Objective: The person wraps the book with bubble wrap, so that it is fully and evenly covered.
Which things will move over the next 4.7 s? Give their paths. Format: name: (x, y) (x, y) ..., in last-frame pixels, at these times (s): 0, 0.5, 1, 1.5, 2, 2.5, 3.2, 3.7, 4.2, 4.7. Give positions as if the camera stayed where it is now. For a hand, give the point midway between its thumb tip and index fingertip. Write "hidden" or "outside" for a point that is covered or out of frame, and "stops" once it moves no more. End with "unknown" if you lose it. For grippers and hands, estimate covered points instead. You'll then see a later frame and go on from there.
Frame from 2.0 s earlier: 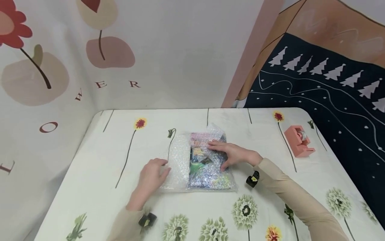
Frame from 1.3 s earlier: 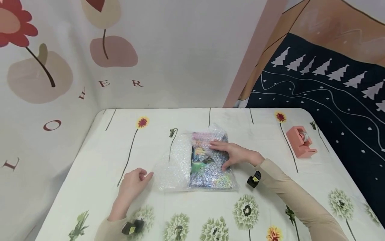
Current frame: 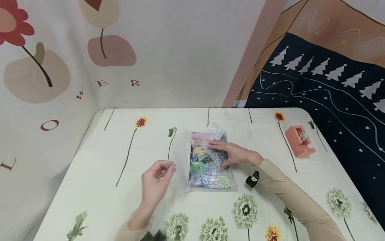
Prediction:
bubble wrap sheet: (200, 161) (209, 160) (209, 160) (209, 161) (209, 160) (211, 160) stops
left hand: (169, 166) (209, 172) (220, 178) (223, 182) (223, 186) (204, 160) (209, 160) stops

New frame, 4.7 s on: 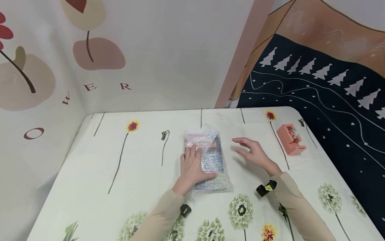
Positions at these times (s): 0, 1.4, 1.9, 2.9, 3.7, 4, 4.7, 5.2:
right hand: (229, 146) (299, 137) (297, 141) (298, 141) (294, 140) (298, 139) (292, 130) (292, 131)

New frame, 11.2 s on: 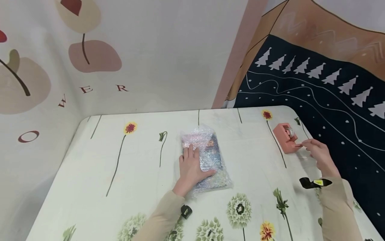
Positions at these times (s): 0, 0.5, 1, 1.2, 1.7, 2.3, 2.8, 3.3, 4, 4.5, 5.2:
piece of clear tape: (299, 141) (297, 144) (298, 149) (298, 150) (297, 153) (297, 156) (296, 153) (297, 153) (297, 155) (293, 157) (272, 145)
right hand: (298, 142) (297, 144) (300, 152) (300, 154) (297, 157) (293, 158) (288, 154) (290, 154) (289, 155) (288, 156) (269, 147)

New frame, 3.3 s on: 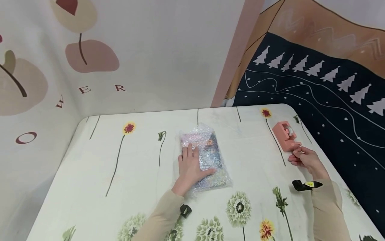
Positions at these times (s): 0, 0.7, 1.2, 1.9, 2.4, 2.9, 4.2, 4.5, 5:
piece of clear tape: (296, 151) (296, 153) (292, 156) (271, 143) (241, 144) (217, 148) (208, 152) stops
right hand: (289, 153) (288, 154) (287, 154) (268, 145) (237, 144) (213, 151) (204, 156) (205, 157) (206, 159)

